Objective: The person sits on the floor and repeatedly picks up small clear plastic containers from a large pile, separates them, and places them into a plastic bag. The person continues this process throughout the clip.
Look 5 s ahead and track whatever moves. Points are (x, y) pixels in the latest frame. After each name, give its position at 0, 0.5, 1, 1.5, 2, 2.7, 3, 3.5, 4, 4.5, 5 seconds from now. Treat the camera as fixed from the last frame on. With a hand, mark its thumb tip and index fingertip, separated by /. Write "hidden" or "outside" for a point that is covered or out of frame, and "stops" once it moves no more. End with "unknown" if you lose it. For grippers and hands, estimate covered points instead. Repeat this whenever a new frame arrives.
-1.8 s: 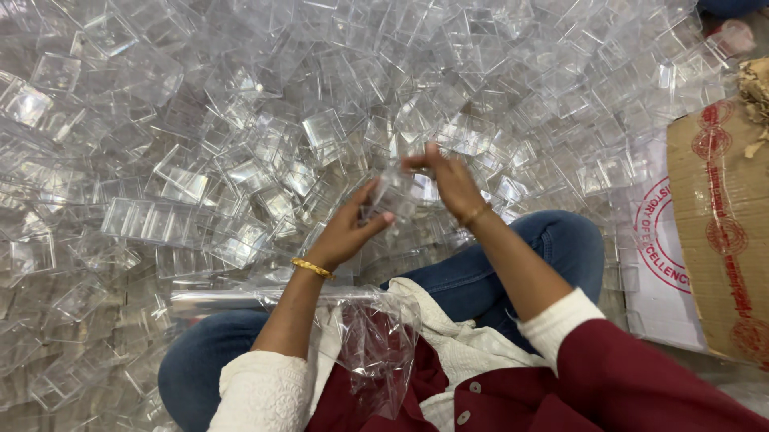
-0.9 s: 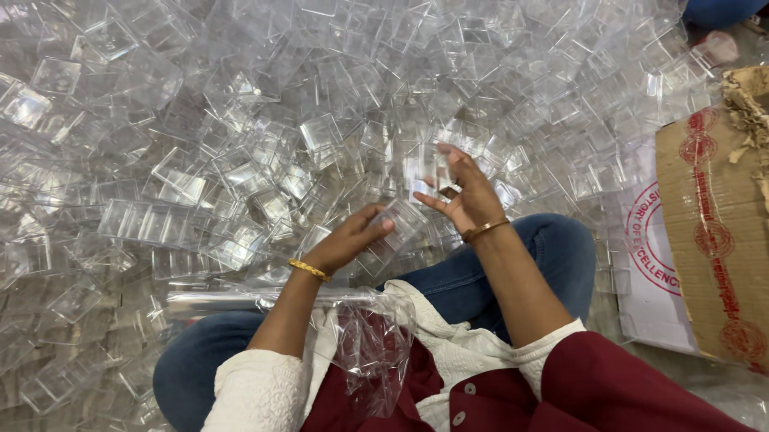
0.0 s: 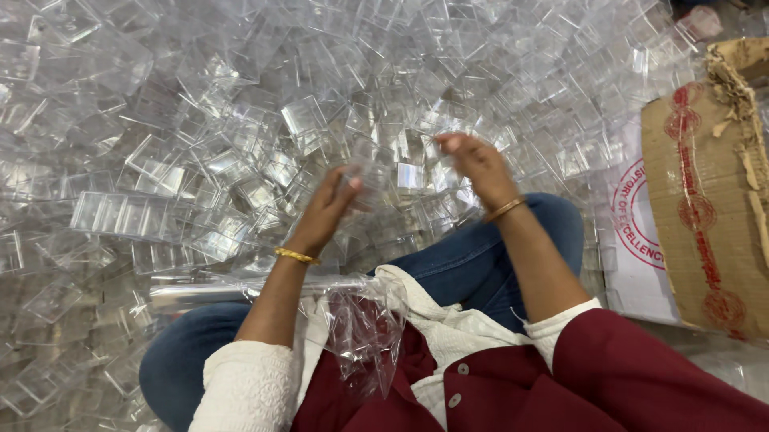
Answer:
stack of clear plastic containers: (367, 182) (370, 197) (377, 194) (372, 185) (384, 203) (381, 201) (371, 171) (376, 199) (378, 184) (366, 153) (358, 151)
small clear plastic container: hidden hidden hidden (449, 150) (419, 153) hidden hidden hidden hidden hidden hidden
left hand: (355, 183)/(357, 169) (366, 191)/(366, 195) (371, 194)/(368, 164) (361, 188)/(356, 160) (375, 204)/(374, 178) (373, 204)/(371, 177) (357, 185)/(352, 159) (369, 194)/(367, 168) (366, 190)/(365, 168) (344, 171)/(334, 143) (337, 169)/(329, 140)
right hand: (448, 153)/(439, 147) (425, 179)/(434, 139) (407, 176)/(413, 157) (440, 183)/(450, 164) (430, 151)/(430, 133) (427, 183)/(420, 166) (418, 157)/(429, 124) (449, 119)/(446, 114) (428, 133)/(433, 116) (422, 117)/(413, 108) (401, 190)/(402, 163)

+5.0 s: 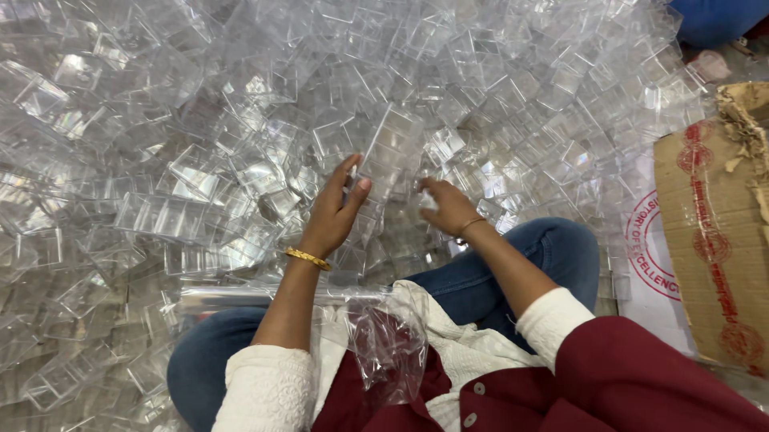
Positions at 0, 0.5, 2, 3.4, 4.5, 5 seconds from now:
stack of clear plastic containers: (384, 168) (404, 200) (404, 200) (417, 212) (371, 205) (372, 206)
left hand: (365, 184)/(357, 157) (389, 212)/(383, 189) (389, 207)/(382, 195) (397, 222)/(391, 208) (270, 151)/(301, 151) (281, 151)/(300, 150)
right hand: (420, 209)/(421, 183) (448, 154)/(445, 138) (449, 149)/(455, 133) (491, 169)/(492, 155) (438, 258)/(427, 231) (437, 257)/(424, 234)

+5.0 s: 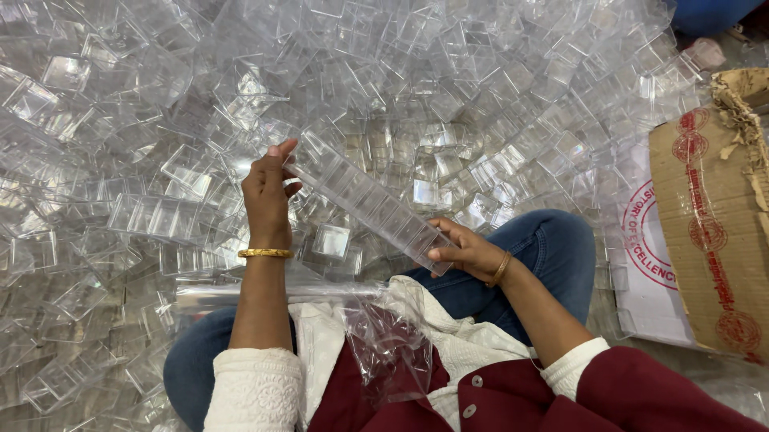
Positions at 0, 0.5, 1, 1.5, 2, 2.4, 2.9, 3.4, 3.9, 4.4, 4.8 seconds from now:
stack of clear plastic containers: (367, 202) (374, 191) (379, 207) (379, 211) (373, 197) (371, 196) (373, 196) (372, 193) (370, 197) (382, 194) (441, 185)
left hand: (272, 148)/(292, 148) (288, 149)/(298, 140) (303, 159)/(304, 140) (305, 158)/(304, 140) (295, 151)/(297, 152) (299, 157)/(301, 144) (290, 150)/(301, 146) (294, 163)/(301, 145) (293, 169)/(302, 148) (314, 182)/(323, 162) (357, 278)/(341, 252)
right hand: (433, 251)/(420, 229) (454, 219)/(421, 228) (449, 223)/(418, 241) (443, 228)/(413, 243) (433, 241)/(426, 212) (424, 251)/(426, 219) (426, 257)/(423, 209) (416, 261)/(429, 208) (425, 258)/(432, 194) (433, 256)/(441, 205) (491, 249)/(507, 202)

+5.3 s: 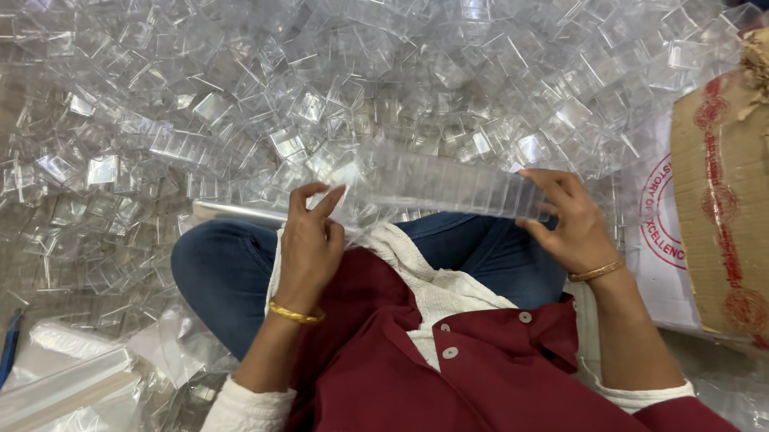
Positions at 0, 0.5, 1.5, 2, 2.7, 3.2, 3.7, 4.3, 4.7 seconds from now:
stack of clear plastic containers: (454, 188) (445, 217) (401, 239) stops
stack of clear plastic containers: hidden hidden hidden (257, 92) (305, 84) (311, 91) (331, 118) (346, 139) (347, 130)
clear plastic bag: (354, 198) (387, 197) (357, 181) stops
small clear plastic container: hidden hidden hidden hidden (394, 146) (386, 153) (385, 95) (369, 96) (359, 107)
left hand: (336, 223)/(337, 187) (409, 244)/(421, 168) (222, 112)/(185, 113) (279, 106)/(232, 81) (274, 78)/(288, 56) (282, 92)/(301, 70) (306, 90)/(334, 91) (342, 115)/(346, 105) (344, 115)/(338, 93)
right hand: (520, 223)/(522, 171) (492, 243)/(481, 200) (403, 212)/(394, 154) (374, 140)/(384, 114) (391, 160)/(399, 136) (396, 145)/(405, 148) (403, 76)/(400, 86) (386, 84)/(388, 86) (370, 97)/(374, 95)

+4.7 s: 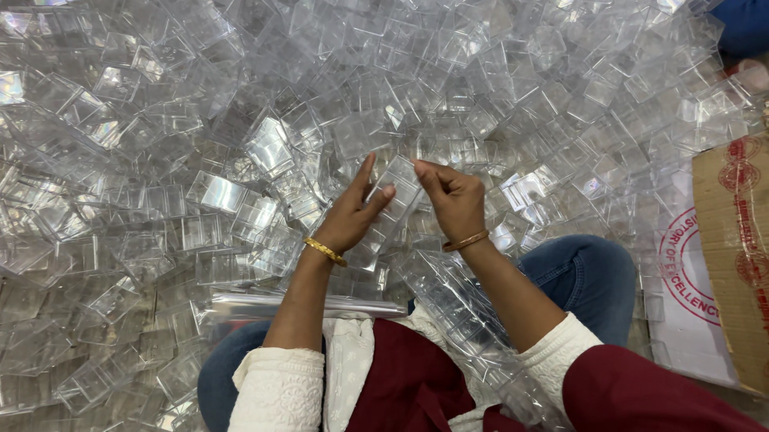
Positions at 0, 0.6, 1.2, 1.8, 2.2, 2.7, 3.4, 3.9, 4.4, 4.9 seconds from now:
stack of clear plastic containers: (390, 202) (391, 202) (375, 198) (390, 200) (389, 198) (340, 168) (351, 179) (377, 208) (403, 217) (419, 210)
small clear plastic container: hidden hidden hidden hidden hidden hidden (368, 259) (458, 186) (434, 184) hidden
left hand: (393, 190)/(373, 155) (388, 186)/(382, 152) (363, 166)/(368, 146) (379, 179)/(376, 157) (380, 181)/(377, 155) (317, 149)/(320, 130) (345, 163)/(341, 148) (377, 193)/(370, 174) (400, 213)/(392, 194) (416, 204)/(406, 186)
right hand: (422, 168)/(419, 163) (408, 195)/(414, 164) (452, 209)/(460, 189) (423, 165)/(439, 134) (411, 180)/(426, 153) (384, 232)/(390, 208) (371, 281)/(364, 240) (462, 178)/(459, 169) (444, 186)/(450, 170) (488, 177)/(490, 169)

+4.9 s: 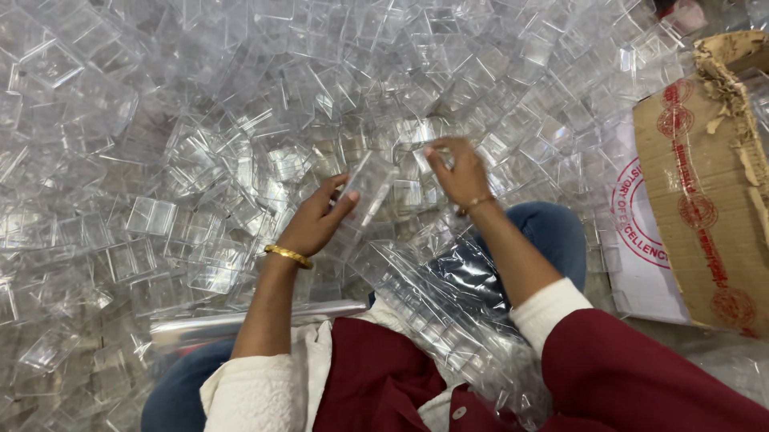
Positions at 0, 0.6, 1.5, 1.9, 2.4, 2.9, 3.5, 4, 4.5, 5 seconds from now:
stack of clear plastic containers: (363, 202) (368, 196) (363, 204) (365, 210) (367, 203) (353, 186) (355, 185) (369, 194) (371, 199) (380, 189)
left hand: (356, 196)/(348, 178) (355, 199)/(352, 187) (357, 201)/(356, 174) (358, 203)/(357, 176) (354, 202)/(353, 175) (345, 189)/(341, 161) (340, 188)/(337, 157) (352, 198)/(351, 168) stops
right hand: (432, 157)/(434, 147) (404, 160)/(406, 146) (471, 140)/(461, 105) (438, 145)/(455, 96) (412, 177)/(396, 137) (407, 124)/(408, 87) (452, 168)/(456, 162) outside (447, 139)/(465, 123) (428, 136)/(421, 130)

